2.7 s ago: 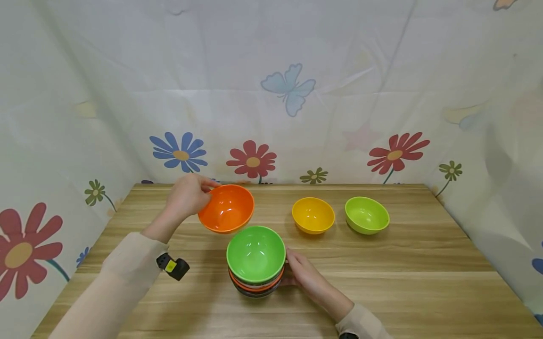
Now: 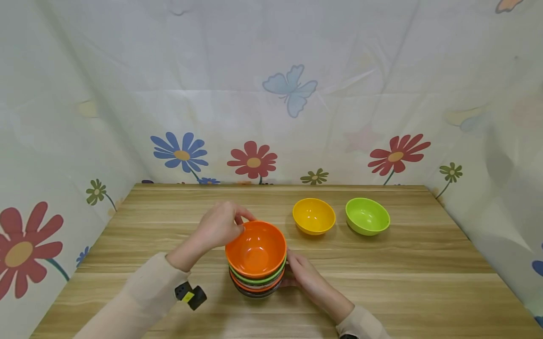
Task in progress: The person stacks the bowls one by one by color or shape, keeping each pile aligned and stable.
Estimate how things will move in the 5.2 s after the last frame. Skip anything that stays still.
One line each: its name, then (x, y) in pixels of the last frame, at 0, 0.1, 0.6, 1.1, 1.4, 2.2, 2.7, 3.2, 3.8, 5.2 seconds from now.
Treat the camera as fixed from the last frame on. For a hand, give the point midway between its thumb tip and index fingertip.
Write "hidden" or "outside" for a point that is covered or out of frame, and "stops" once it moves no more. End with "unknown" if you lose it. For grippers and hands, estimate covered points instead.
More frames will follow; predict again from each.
left hand: (253, 224) (254, 224) (254, 225) (254, 225) (255, 226) (255, 225) (257, 224) (249, 219) (242, 221) (240, 240)

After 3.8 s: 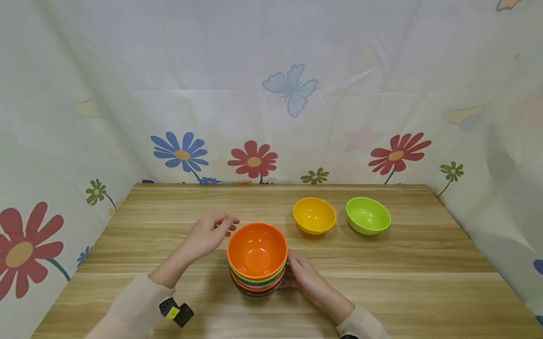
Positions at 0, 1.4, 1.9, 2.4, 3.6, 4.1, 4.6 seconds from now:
left hand: (242, 220) (240, 239) stops

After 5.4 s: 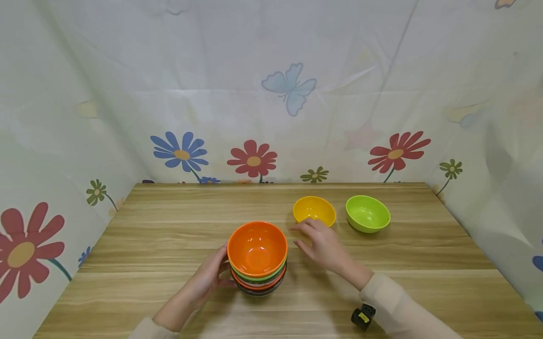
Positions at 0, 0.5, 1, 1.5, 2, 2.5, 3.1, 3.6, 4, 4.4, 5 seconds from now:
right hand: (296, 233) (309, 221) (318, 211) (322, 206) (325, 204) (328, 203) (333, 206) stops

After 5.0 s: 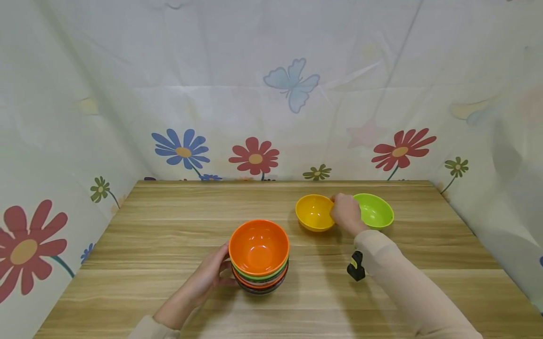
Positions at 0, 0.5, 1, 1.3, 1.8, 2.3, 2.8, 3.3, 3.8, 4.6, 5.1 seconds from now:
yellow bowl: (316, 213) (314, 212) (311, 214) (308, 213) (306, 210) (302, 207) (298, 203) (284, 209) (271, 220) (259, 237) (259, 241)
right hand: (336, 203) (334, 200) (328, 197) (324, 194) (320, 190) (314, 187) (310, 182) (294, 185) (281, 194) (268, 208) (268, 212)

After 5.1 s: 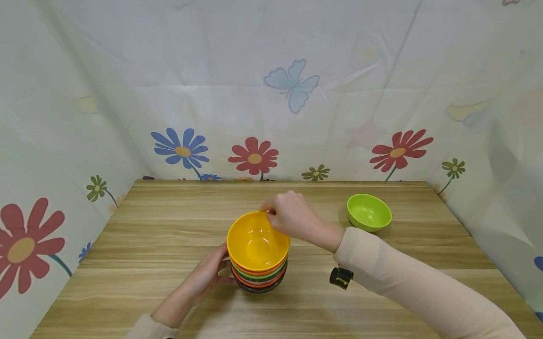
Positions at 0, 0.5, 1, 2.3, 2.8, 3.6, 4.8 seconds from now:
right hand: (268, 211) (269, 212) (268, 213) (267, 214) (268, 213) (290, 212) (340, 200)

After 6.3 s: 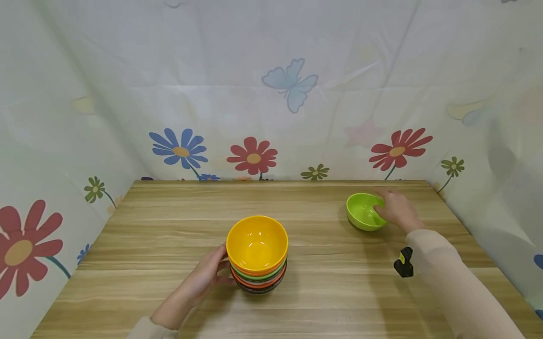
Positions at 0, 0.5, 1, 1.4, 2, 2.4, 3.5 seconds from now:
lime green bowl: (368, 212) (368, 212) (368, 212) (368, 212) (368, 213) (369, 213) (357, 214)

